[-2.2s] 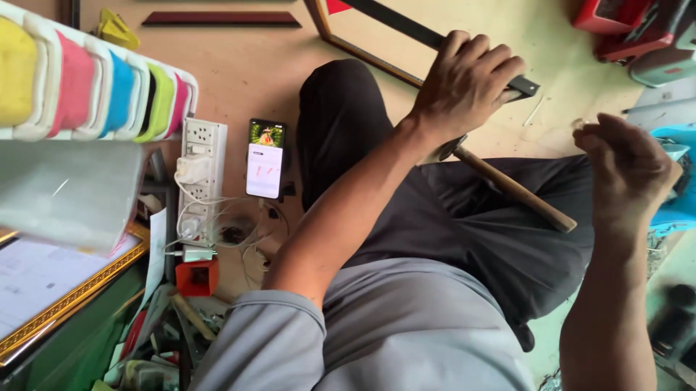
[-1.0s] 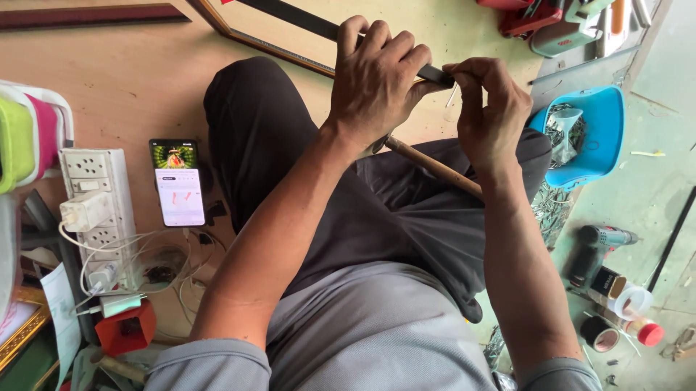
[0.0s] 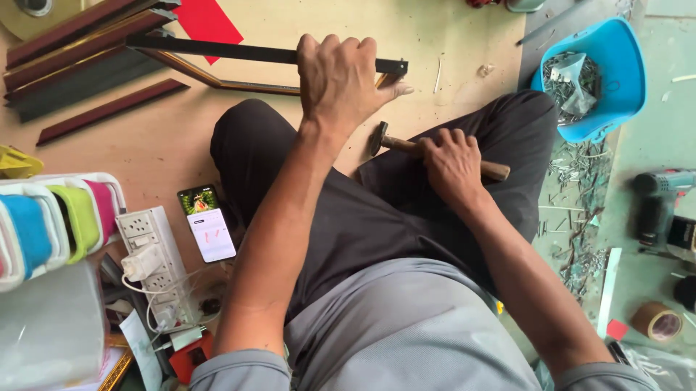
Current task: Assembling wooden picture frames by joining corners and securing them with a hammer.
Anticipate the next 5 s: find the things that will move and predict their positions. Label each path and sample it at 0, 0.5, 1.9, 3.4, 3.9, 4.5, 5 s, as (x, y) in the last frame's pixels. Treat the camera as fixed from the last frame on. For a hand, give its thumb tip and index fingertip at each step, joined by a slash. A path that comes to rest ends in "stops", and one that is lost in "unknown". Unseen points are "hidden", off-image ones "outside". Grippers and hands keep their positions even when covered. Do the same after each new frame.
dark wooden picture frame with gold trim: (272, 67) (269, 61) (260, 65) (327, 56) (330, 61) (312, 75) (313, 82)
hammer with wooden handle: (430, 152) (471, 73) (468, 84) (425, 113) (434, 124) stops
left hand: (411, 86)/(363, 60) (415, 68)/(361, 63) (410, 67)/(358, 66) (439, 55)/(443, 17) (442, 69)/(435, 38) (427, 93)/(406, 62) (455, 89)/(388, 73)
right hand: (426, 162)/(423, 140) (522, 116)/(524, 75) (492, 122)/(493, 89) (470, 78)/(476, 67) (531, 105)/(535, 97) (592, 90)/(592, 88) (490, 59)/(484, 59)

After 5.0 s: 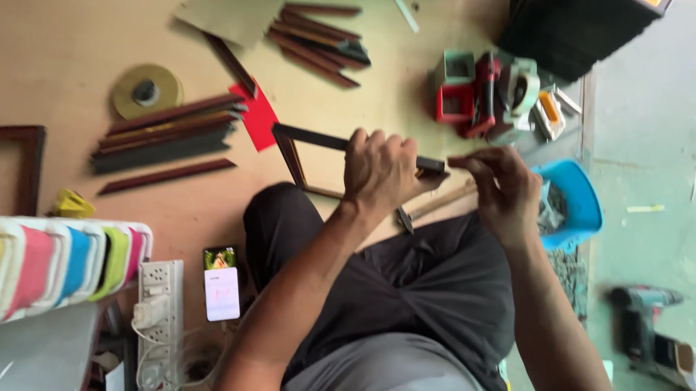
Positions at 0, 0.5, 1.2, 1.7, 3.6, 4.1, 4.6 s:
dark wooden picture frame with gold trim: (346, 163) (342, 164) (339, 163) (327, 145) hidden hidden (328, 148)
hammer with wooden handle: (437, 203) (437, 203) (437, 203) (437, 203) hidden hidden (459, 214)
left hand: (455, 177)/(403, 162) (458, 172)/(404, 166) (455, 175)/(401, 169) (433, 154)/(390, 146) unknown
right hand: (479, 158)/(475, 158) (452, 161)/(448, 159) (441, 167)/(441, 159) (450, 206)/(441, 191) unknown

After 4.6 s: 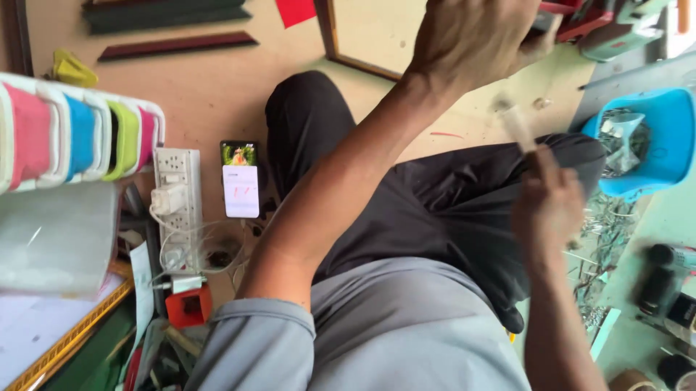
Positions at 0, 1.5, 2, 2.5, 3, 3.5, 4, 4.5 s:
dark wooden picture frame with gold trim: (391, 33) (397, 64) (378, 57) (371, 65) (360, 64) stops
hammer with wooden handle: (524, 141) (492, 171) (492, 171) (492, 171) (492, 171) (492, 171) (497, 169) (503, 166)
left hand: (552, 21)/(502, 10) (486, 91)/(498, 62) (469, 94)/(469, 72) (498, 115)/(454, 82) (496, 104)/(445, 92) (503, 99)/(455, 88) (466, 89)/(448, 79) (486, 101)/(448, 86)
right hand: (532, 176)/(536, 150) (620, 181)/(623, 178) (624, 136)/(637, 118) (547, 116)/(549, 95) (504, 92)/(504, 92) (511, 89)/(508, 88) (483, 93)/(497, 68) (505, 174)/(506, 166)

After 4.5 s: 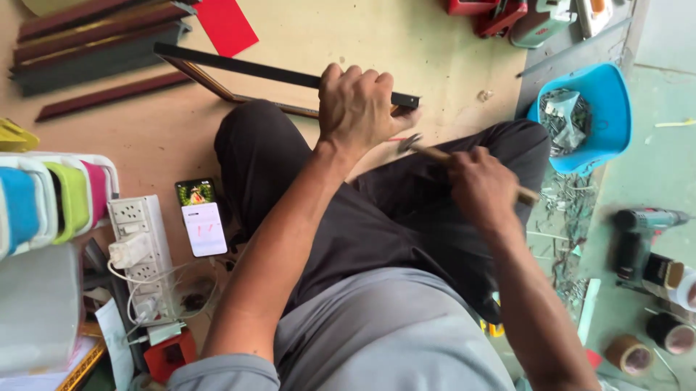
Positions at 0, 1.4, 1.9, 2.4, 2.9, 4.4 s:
dark wooden picture frame with gold trim: (288, 85) (290, 84) (304, 91) (378, 43) (413, 74) hidden
hammer with wooden handle: (455, 163) (495, 119) (495, 126) (462, 121) stops
left hand: (419, 107)/(380, 98) (424, 109)/(374, 97) (417, 101)/(403, 93) outside (278, 17)/(306, 30) (329, 31)/(319, 33)
right hand: (456, 171)/(456, 163) (539, 191)/(535, 154) (502, 163)/(500, 140) (416, 162)/(427, 130) (459, 195)/(432, 165) unknown

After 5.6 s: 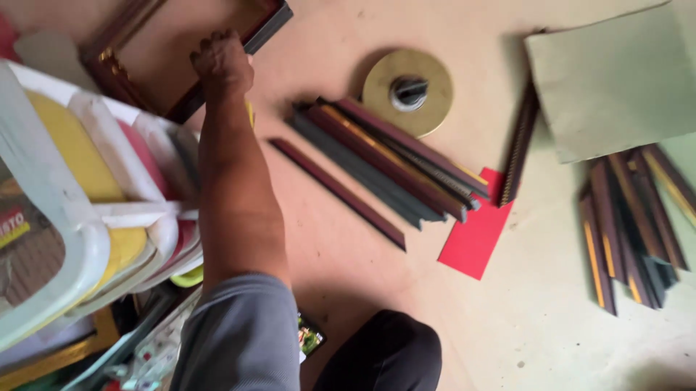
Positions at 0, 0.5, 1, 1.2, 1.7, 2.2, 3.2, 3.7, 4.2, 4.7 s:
dark wooden picture frame with gold trim: hidden hidden (567, 361) outside outside outside outside outside outside hidden
pair of dark wooden picture frames: (185, 46) (475, 27) outside outside outside outside outside hidden outside hidden
left hand: (248, 58)/(230, 37) (471, 41)/(457, 19) outside outside outside outside/(547, 383) outside outside outside outside

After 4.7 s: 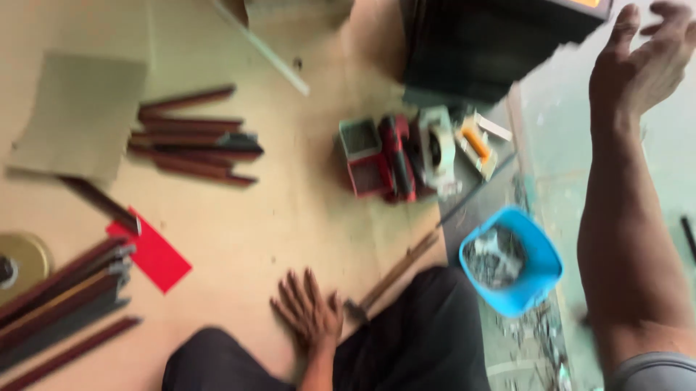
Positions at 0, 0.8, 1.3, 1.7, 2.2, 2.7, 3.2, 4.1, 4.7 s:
hammer with wooden handle: (391, 277) (437, 348) outside outside hidden hidden hidden hidden hidden
left hand: (337, 294)/(307, 271) (230, 280)/(226, 270) (230, 353)/(220, 332) outside/(151, 381) outside (122, 380)/(103, 376) (164, 331)/(90, 362) (173, 333)/(97, 353) (181, 325)/(112, 345)
right hand: (626, 21)/(635, 16) (447, 345)/(446, 335) outside outside unknown

